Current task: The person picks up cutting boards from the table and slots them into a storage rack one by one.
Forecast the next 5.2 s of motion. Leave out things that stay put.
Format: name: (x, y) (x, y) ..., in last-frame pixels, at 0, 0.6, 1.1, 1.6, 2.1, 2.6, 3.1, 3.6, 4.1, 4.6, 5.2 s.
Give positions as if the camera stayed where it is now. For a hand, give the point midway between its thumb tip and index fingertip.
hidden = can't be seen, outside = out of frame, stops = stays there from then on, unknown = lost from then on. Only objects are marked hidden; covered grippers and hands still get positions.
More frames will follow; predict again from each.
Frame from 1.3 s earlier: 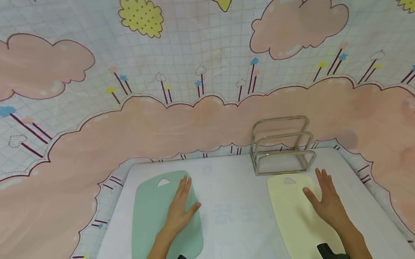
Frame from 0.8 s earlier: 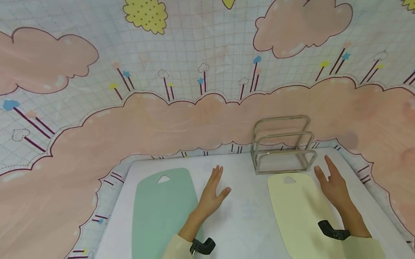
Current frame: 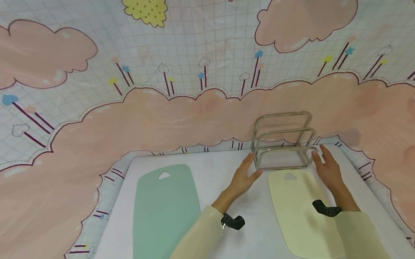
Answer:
metal wire storage rack: (283, 142) (283, 142) (282, 141) (280, 141) (276, 142) (272, 143) (269, 143) (265, 144) (261, 146) (259, 147) (256, 147)
left hand: (253, 161) (260, 158) (263, 157) (259, 157) (255, 159) (251, 160) (249, 162) (246, 164) (243, 167) (242, 170) (241, 171)
right hand: (314, 148) (309, 148) (308, 148) (302, 149) (299, 150) (296, 150) (292, 150) (289, 150) (285, 150) stops

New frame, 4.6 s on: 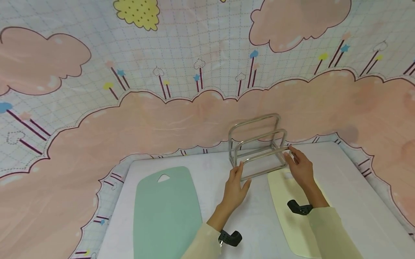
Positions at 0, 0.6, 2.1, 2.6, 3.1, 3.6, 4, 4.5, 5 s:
metal wire storage rack: (257, 147) (255, 147) (248, 150) (245, 151) (243, 152) (240, 153) (239, 155) (237, 154) (233, 155)
left hand: (241, 170) (240, 172) (234, 178) (232, 180) (231, 182) (228, 184) (226, 184) (223, 183) (220, 181)
right hand: (283, 149) (282, 149) (274, 150) (271, 151) (270, 152) (267, 154) (266, 154) (263, 156) (260, 158)

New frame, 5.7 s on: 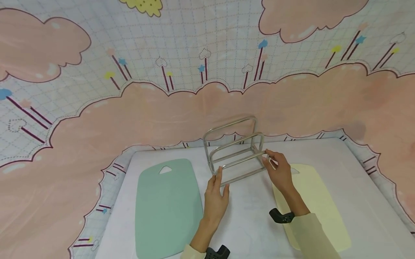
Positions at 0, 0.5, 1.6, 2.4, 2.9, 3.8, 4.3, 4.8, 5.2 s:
left hand: (220, 175) (219, 175) (213, 174) (209, 175) (207, 176) (205, 175) (204, 178) (190, 183) (167, 188)
right hand: (260, 155) (259, 156) (255, 159) (254, 164) (253, 167) (252, 169) (251, 172) (249, 178) (224, 189)

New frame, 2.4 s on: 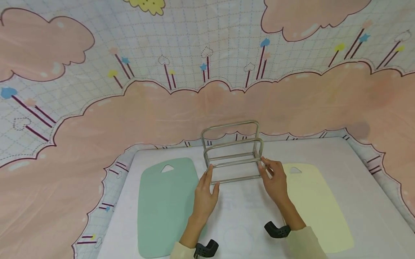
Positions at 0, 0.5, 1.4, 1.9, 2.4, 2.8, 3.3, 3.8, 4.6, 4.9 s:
left hand: (211, 174) (208, 175) (207, 174) (206, 177) (192, 181) (169, 187) (144, 194) (134, 196) stops
right hand: (256, 163) (255, 166) (254, 168) (253, 171) (251, 178) (225, 188) (203, 201) (196, 205) (195, 202) (196, 201)

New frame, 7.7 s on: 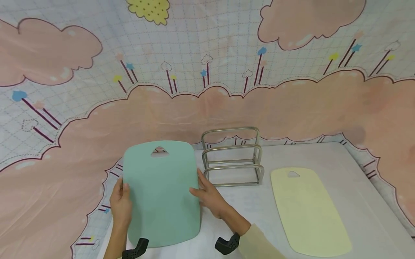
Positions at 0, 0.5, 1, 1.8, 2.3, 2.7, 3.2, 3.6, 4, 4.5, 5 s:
green cutting board: (161, 192) (158, 189) (152, 188) (145, 177) (145, 171) (143, 171) (143, 173) (142, 170) (143, 157) (157, 144) (165, 143)
left hand: (119, 180) (117, 176) (112, 178) (108, 176) (109, 177) (109, 180) (112, 189) (111, 185) (113, 173) (125, 159) (133, 155)
right hand: (190, 177) (188, 173) (182, 173) (179, 164) (181, 157) (179, 157) (179, 163) (178, 160) (181, 148) (193, 135) (200, 135)

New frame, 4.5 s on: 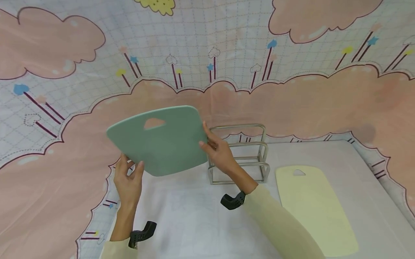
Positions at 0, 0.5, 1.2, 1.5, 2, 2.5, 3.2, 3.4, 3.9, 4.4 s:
green cutting board: (162, 141) (170, 140) (180, 139) (183, 137) (191, 135) (197, 134) (206, 132) (209, 131) (215, 130) (220, 129)
left hand: (129, 156) (137, 152) (147, 149) (149, 148) (157, 146) (163, 144) (172, 142) (175, 141) (181, 140) (185, 139)
right hand: (198, 133) (205, 132) (214, 131) (218, 130) (226, 129) (234, 128) (243, 126) (245, 125) (251, 124) (256, 124)

